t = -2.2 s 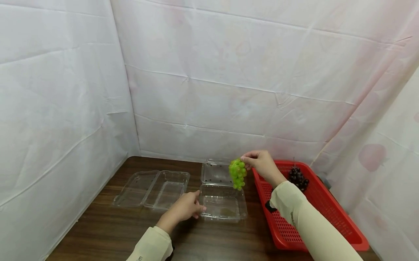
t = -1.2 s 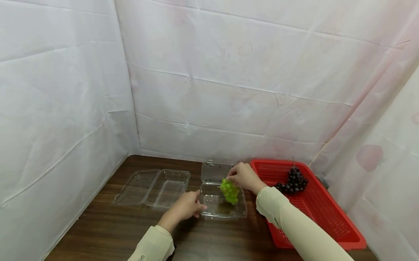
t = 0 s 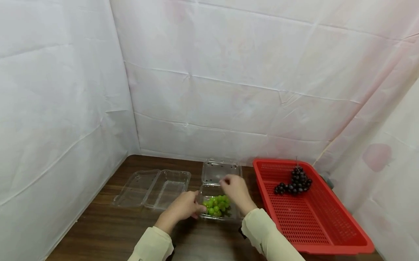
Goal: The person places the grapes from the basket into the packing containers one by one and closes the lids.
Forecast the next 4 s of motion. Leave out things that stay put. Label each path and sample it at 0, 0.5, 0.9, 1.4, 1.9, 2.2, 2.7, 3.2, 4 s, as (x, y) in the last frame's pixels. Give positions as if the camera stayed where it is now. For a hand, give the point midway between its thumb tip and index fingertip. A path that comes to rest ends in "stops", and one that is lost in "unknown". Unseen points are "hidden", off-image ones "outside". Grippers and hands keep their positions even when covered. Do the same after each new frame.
left hand: (201, 200) (203, 178) (203, 174) (199, 168) (197, 172) (198, 174) (199, 175) (199, 181) (196, 184)
right hand: (218, 185) (238, 183) (239, 183) (244, 175) (245, 176) (245, 177) (246, 178) (241, 187) (238, 197)

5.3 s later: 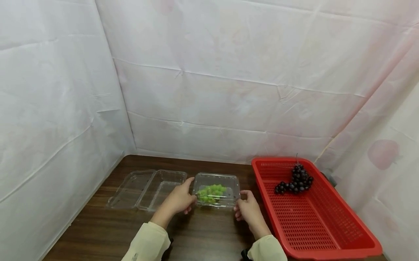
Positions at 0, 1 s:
left hand: (193, 188) (157, 213)
right hand: (239, 198) (243, 169)

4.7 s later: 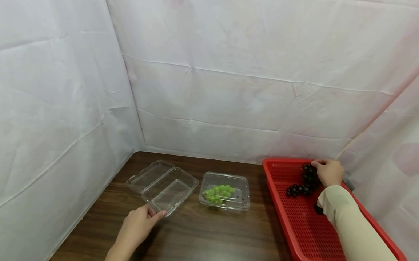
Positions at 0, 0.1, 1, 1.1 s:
dark purple grape bunch: (308, 182) (306, 179) (295, 165) (294, 163)
right hand: (314, 163) (314, 161) (303, 145) (302, 142)

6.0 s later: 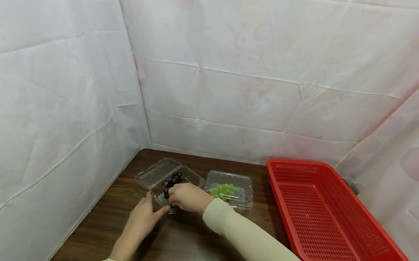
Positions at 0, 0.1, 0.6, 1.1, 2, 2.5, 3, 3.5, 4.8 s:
left hand: (156, 201) (156, 201) (155, 202) (155, 201) (148, 184) (147, 183) (143, 175) (144, 171) (147, 184)
right hand: (169, 208) (169, 209) (167, 208) (172, 202) (190, 189) (197, 185) (194, 183) (195, 165) (194, 183)

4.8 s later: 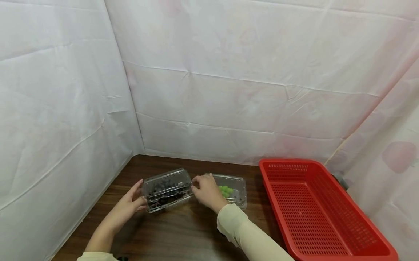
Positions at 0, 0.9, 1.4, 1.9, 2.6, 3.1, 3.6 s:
left hand: (142, 190) (141, 196) (140, 197) (141, 197) (139, 200) stops

